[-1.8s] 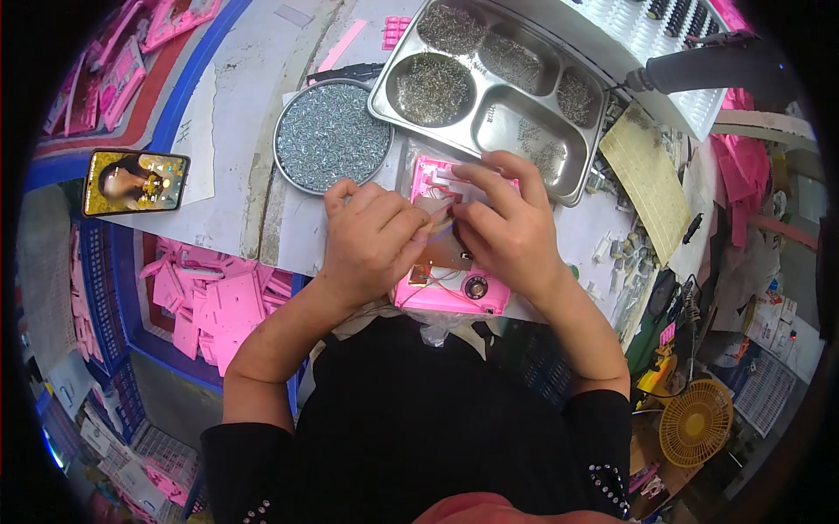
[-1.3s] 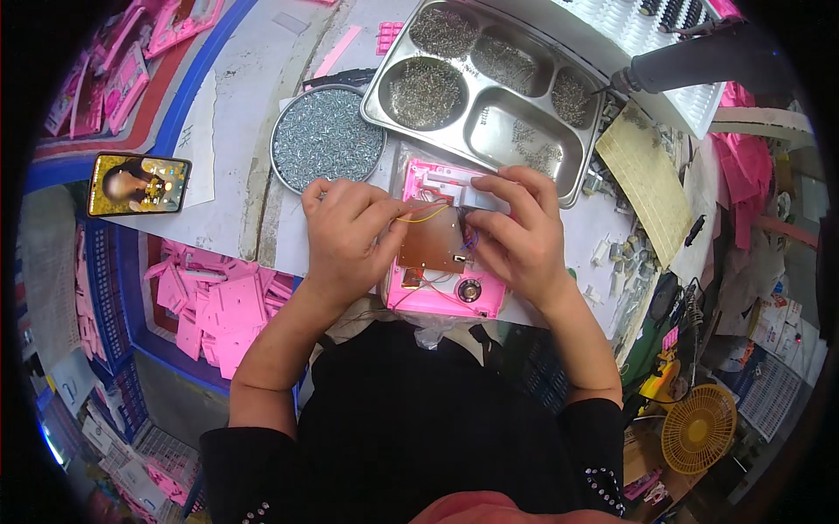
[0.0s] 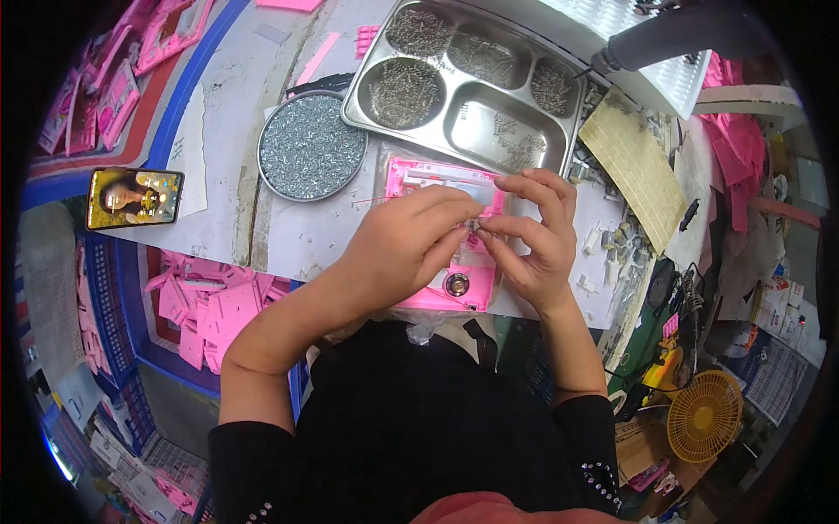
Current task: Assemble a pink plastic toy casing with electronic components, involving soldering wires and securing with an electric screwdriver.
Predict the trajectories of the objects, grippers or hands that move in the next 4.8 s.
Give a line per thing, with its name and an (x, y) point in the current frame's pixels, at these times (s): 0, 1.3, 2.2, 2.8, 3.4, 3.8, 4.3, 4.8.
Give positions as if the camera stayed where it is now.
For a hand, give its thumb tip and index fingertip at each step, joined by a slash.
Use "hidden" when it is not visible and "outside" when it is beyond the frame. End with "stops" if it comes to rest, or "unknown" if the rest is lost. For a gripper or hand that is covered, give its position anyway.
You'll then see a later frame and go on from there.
black soldering iron: (695, 314) (691, 344) (597, 268) (585, 246) (592, 304) (589, 292) stops
left hand: (462, 233)/(476, 214) (435, 203)/(439, 199) (454, 222)/(456, 217) (466, 224)/(461, 224) (467, 236)/(466, 231) stops
right hand: (484, 233)/(487, 221) (685, 342)/(692, 342) (501, 253)/(531, 206) (484, 228)/(510, 184) (522, 301)/(542, 288) (515, 297)/(537, 282) (518, 295)/(537, 281) (522, 296)/(544, 281)

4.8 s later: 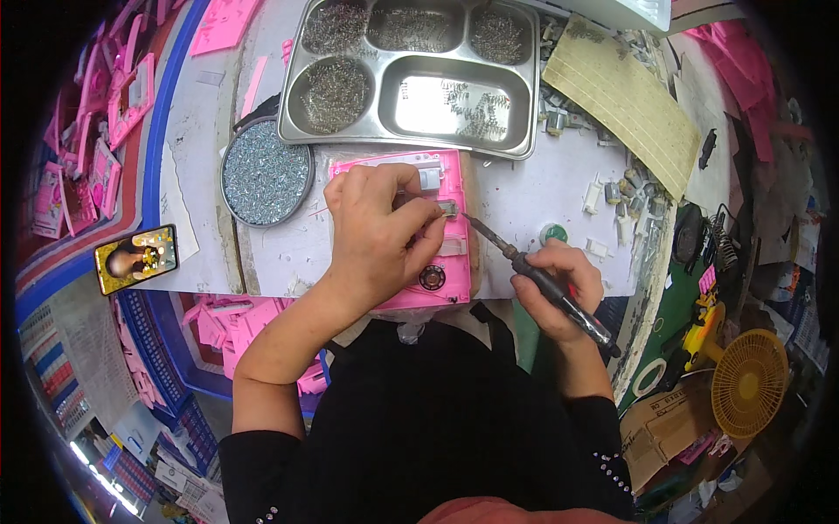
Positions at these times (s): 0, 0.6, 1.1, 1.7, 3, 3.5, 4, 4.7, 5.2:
black soldering iron: (545, 284) (541, 276) (534, 273) (554, 272) (548, 257) (481, 195) (445, 182) (532, 220) (504, 271)
left hand: (434, 221)/(428, 216) (437, 214)/(435, 207) (440, 212)/(433, 214) (440, 214)/(434, 213) (367, 218)/(358, 205) (391, 194)/(393, 186) (396, 204)/(399, 196) (404, 210)/(398, 211) (394, 209)/(387, 212)
right hand: (510, 278)/(530, 258) (505, 270)/(525, 248) (500, 269)/(519, 247) (520, 267)/(541, 247) (512, 256)/(536, 230) (443, 217)/(461, 154) (410, 194)/(412, 136) (486, 231)/(516, 184) (473, 267)/(484, 244)

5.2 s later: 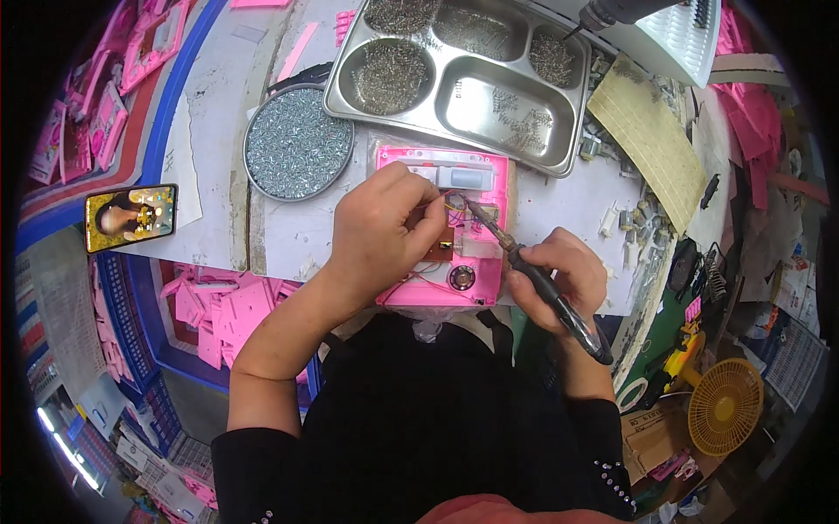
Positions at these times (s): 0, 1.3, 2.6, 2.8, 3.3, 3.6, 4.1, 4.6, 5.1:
black soldering iron: (539, 279) (538, 272) (548, 272) (552, 273) (580, 283) (594, 280) (542, 232) (527, 228) (616, 292)
left hand: (436, 204)/(429, 206) (437, 202)/(430, 202) (435, 198)/(431, 199) (438, 202)/(431, 203) (457, 235)/(456, 216) (477, 259)/(477, 245) (488, 240)/(481, 229) (484, 238)/(473, 229) (460, 251)/(463, 240)
right hand: (507, 272)/(525, 251) (507, 261)/(519, 241) (518, 264)/(533, 245) (523, 266)/(540, 245) (554, 273)/(573, 254) (577, 276)/(592, 259) (515, 236)/(532, 188) (501, 231)/(513, 192) (599, 296)/(621, 266)

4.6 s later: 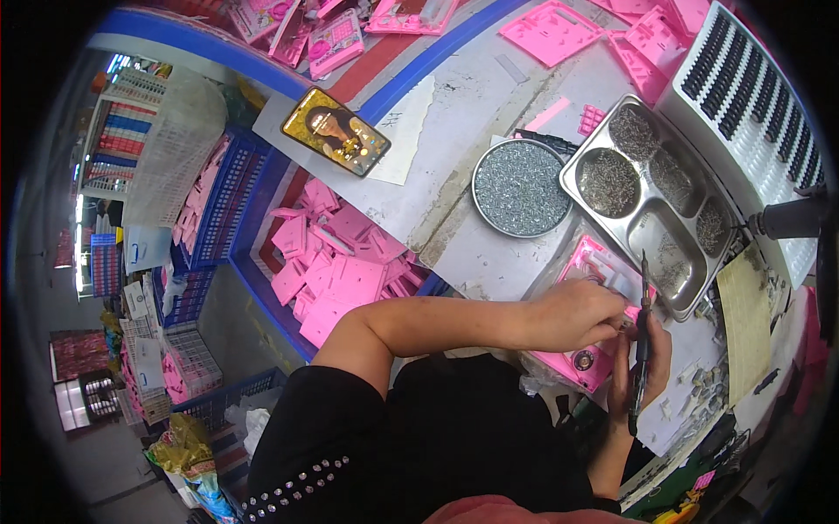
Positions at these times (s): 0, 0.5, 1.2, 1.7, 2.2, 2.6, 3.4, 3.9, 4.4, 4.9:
black soldering iron: (642, 343) (686, 416) (658, 409) (655, 402) (659, 410) (662, 411) (662, 407) (671, 432) (714, 506) (723, 490)
left hand: (610, 336)/(606, 326) (592, 337)/(599, 330) (578, 342)/(587, 337) (577, 343)/(586, 336) (579, 343)/(587, 336) (580, 347)/(586, 338) (577, 349)/(585, 343) (571, 344)/(579, 337) (570, 338)/(581, 333) (560, 342)/(588, 336)
right hand: (622, 337)/(648, 313) (662, 417)/(685, 402) (610, 409)/(624, 398) (608, 406)/(623, 393) (618, 413)/(633, 401) (621, 415)/(635, 405) (610, 408)/(624, 397) (648, 436)/(663, 424) (720, 502)/(717, 505) (635, 396)/(642, 389)

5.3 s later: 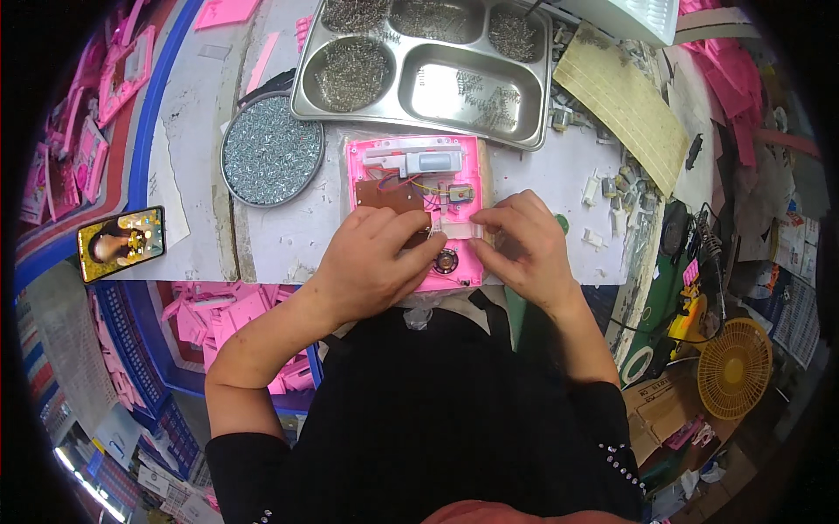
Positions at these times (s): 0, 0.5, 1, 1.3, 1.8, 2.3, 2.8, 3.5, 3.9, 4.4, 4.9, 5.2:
pink plastic back cover: hidden hidden hidden hidden hidden hidden hidden hidden hidden (715, 63) (757, 120) (510, 108)
left hand: (421, 261)/(438, 239) (425, 245)/(435, 221) (440, 222)/(452, 197) (446, 221)/(459, 193) (445, 220)/(462, 194) (444, 220)/(465, 194) (426, 205)/(424, 203) (413, 215)/(426, 194) (399, 213)/(411, 195) (394, 234)/(410, 217) (403, 216)/(408, 196) (409, 187)/(501, 158)
right hand: (477, 240)/(479, 220) (462, 198)/(487, 198) (474, 197)/(487, 197) (483, 205)/(488, 202) (476, 194)/(480, 195) (473, 211)/(478, 198) (470, 196)/(481, 199) (459, 222)/(465, 188) (694, 78)/(698, 76) (693, 69)/(694, 68) (774, 119)/(781, 127) (506, 255)/(554, 176)

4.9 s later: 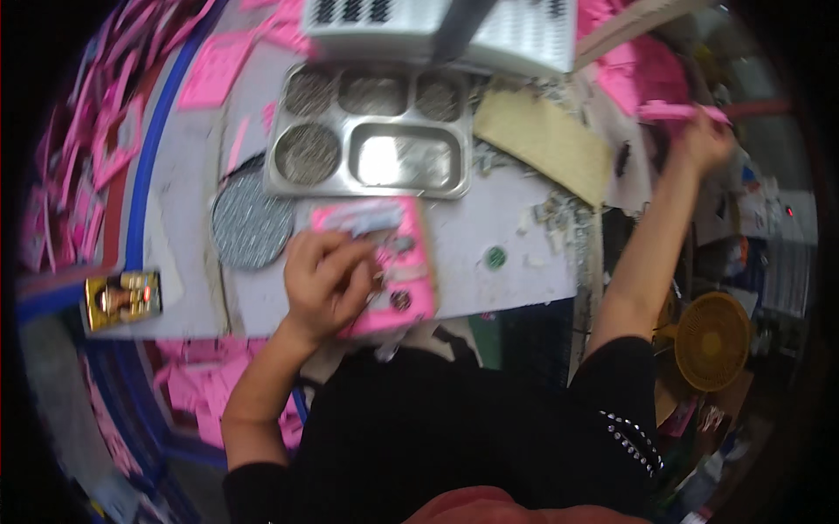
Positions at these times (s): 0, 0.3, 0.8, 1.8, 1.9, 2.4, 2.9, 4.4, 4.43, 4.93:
pink plastic back cover: (682, 113) (404, 179) (362, 172) (521, 198) (524, 199) (521, 204) (518, 210) (523, 238) (531, 235) (517, 229)
left hand: (363, 266)/(365, 250) (352, 238)/(417, 211) (317, 183)/(322, 147) (387, 312)/(395, 284) (384, 314)/(390, 287) (362, 348)/(347, 341) (338, 337)/(350, 345) (360, 332)/(355, 334) (359, 333)/(355, 334) (347, 341)/(344, 329)
right hand: (696, 104)/(705, 108) (436, 281)/(452, 216) (444, 171)/(455, 111) (559, 237)/(545, 200) (562, 236)/(549, 200) (561, 243)/(527, 204) (548, 246)/(525, 208) (555, 269)/(532, 232) (556, 272)/(532, 237) (539, 263)/(519, 247)

